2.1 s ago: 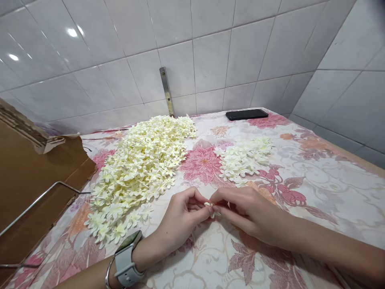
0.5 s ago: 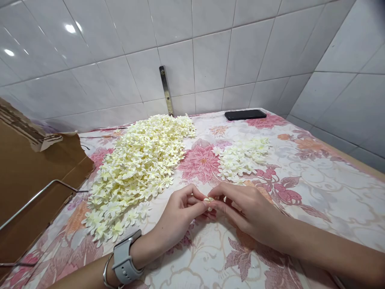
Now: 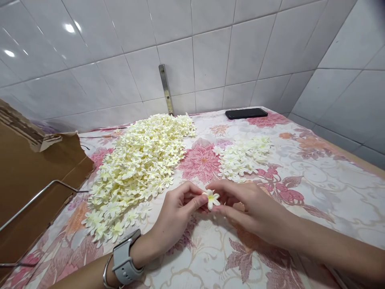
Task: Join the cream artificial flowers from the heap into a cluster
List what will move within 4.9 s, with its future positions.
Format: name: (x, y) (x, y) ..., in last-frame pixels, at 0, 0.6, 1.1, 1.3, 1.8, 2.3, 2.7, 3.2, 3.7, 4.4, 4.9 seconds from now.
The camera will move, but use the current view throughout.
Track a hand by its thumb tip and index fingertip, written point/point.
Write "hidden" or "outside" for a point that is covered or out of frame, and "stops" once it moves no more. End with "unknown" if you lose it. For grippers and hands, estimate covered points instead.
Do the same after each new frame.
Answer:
cream artificial flower cluster: (211, 198) (216, 211) (208, 191) (212, 197) (215, 199) (212, 194) (211, 197) (214, 188) (216, 211) (213, 195) (212, 202)
left hand: (209, 195)/(205, 201) (211, 210)/(212, 223) (215, 196)/(210, 198) (218, 201)/(218, 206) (219, 212)/(216, 208) (217, 201)/(215, 208) (212, 197)/(214, 202) (211, 194)/(218, 203) (220, 211)/(219, 227) (211, 198)/(210, 204) (221, 212)/(212, 211)
right hand: (214, 204)/(205, 195) (213, 213)/(228, 220) (217, 201)/(212, 198) (214, 198)/(216, 200) (215, 204)/(226, 220) (218, 203)/(228, 222) (211, 201)/(205, 209) (217, 192)/(225, 200) (219, 208)/(210, 207) (208, 205)/(212, 196) (213, 214)/(214, 215)

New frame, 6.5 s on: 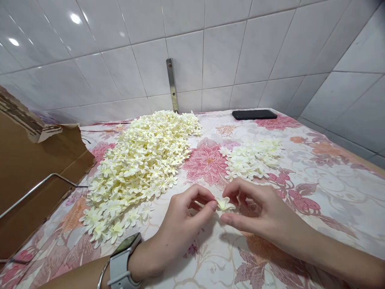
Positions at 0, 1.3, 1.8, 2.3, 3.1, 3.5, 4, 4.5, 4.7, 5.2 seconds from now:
left hand: (217, 203)/(217, 209) (221, 202)/(217, 192) (225, 209)/(216, 193) (224, 207)/(216, 194) (223, 203)/(213, 194) (225, 205)/(213, 196) (224, 208)/(214, 197) (222, 211)/(218, 206) (222, 209)/(215, 205) (220, 209)/(213, 202)
right hand: (218, 211)/(226, 205) (229, 200)/(223, 193) (220, 205)/(225, 208) (223, 202)/(226, 213) (222, 202)/(224, 213) (227, 209)/(222, 214) (226, 209)/(222, 214) (235, 206)/(234, 216) (235, 205)/(236, 216) (227, 212)/(228, 212)

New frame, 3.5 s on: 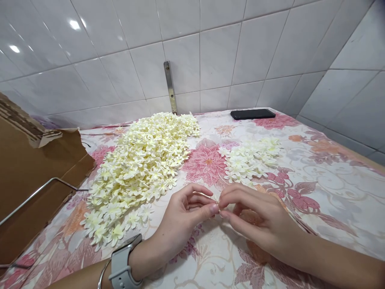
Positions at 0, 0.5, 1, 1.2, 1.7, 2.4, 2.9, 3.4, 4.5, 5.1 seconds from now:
cream artificial flower cluster: (218, 206) (217, 204) (222, 210) (223, 208) (220, 207) (218, 212) (215, 209) (211, 195) (224, 207) (222, 205)
left hand: (223, 206)/(212, 197) (222, 208)/(213, 198) (221, 212)/(217, 207) (221, 210)/(213, 206) (219, 209)/(212, 203) (215, 215)/(214, 201) (214, 212)/(211, 200) (208, 195)/(202, 191) (225, 209)/(230, 224) (227, 211)/(228, 217)
right hand: (225, 210)/(221, 215) (224, 209)/(221, 215) (234, 207)/(233, 217) (234, 206)/(234, 216) (225, 213)/(227, 213) (232, 213)/(225, 219) (229, 207)/(230, 215) (261, 150)/(262, 143) (234, 208)/(231, 218) (234, 207)/(227, 216)

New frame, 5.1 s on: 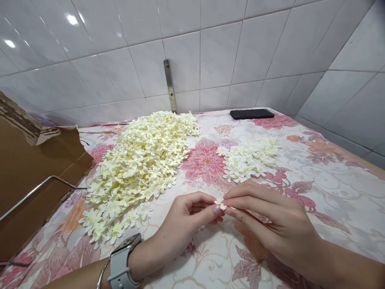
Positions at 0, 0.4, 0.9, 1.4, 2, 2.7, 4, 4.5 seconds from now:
cream artificial flower cluster: (221, 204) (227, 208) (222, 204) (218, 208) (222, 213) (220, 204) (218, 198) (217, 202)
left hand: (225, 209)/(227, 215) (234, 219)/(232, 223) (226, 211)/(232, 206) (222, 210)/(225, 221) (225, 206)/(219, 233) (220, 203)/(215, 223) (219, 204)/(215, 194) (222, 205)/(210, 191)
right hand: (233, 205)/(226, 214) (234, 208)/(234, 222) (222, 202)/(214, 200) (216, 217)/(210, 216) (218, 217)/(230, 224) (223, 211)/(214, 210) (220, 201)/(225, 206) (222, 203)/(231, 219)

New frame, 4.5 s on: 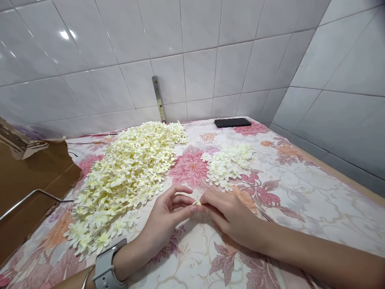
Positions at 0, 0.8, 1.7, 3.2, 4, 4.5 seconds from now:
cream artificial flower cluster: (197, 204) (191, 198) (201, 205) (195, 206) stops
left hand: (200, 206)/(192, 194) (192, 195)/(184, 193) (201, 211)/(193, 201) (202, 211)/(194, 215) (198, 206)/(194, 218) (196, 203)/(194, 212)
right hand: (201, 204)/(209, 219) (217, 170)/(226, 183) (208, 207)/(216, 221) (194, 209)/(202, 225) (194, 208)/(199, 215) (196, 204)/(195, 213)

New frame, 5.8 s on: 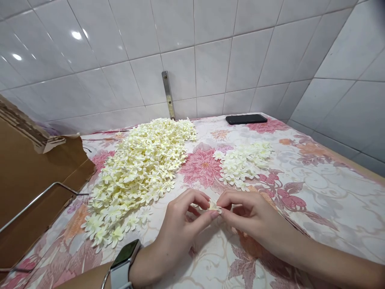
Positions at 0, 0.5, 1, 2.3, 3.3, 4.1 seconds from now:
cream artificial flower cluster: (214, 207) (215, 207) (216, 208) (208, 202) (223, 206) (223, 202)
left hand: (217, 211)/(213, 215) (213, 203)/(216, 210) (215, 211)/(214, 221) (214, 206)/(212, 199) (217, 205)/(213, 216) (224, 214)/(222, 212)
right hand: (217, 211)/(217, 224) (215, 209)/(220, 224) (220, 210)/(220, 227) (223, 185)/(228, 197) (215, 211)/(228, 220) (220, 205)/(230, 212)

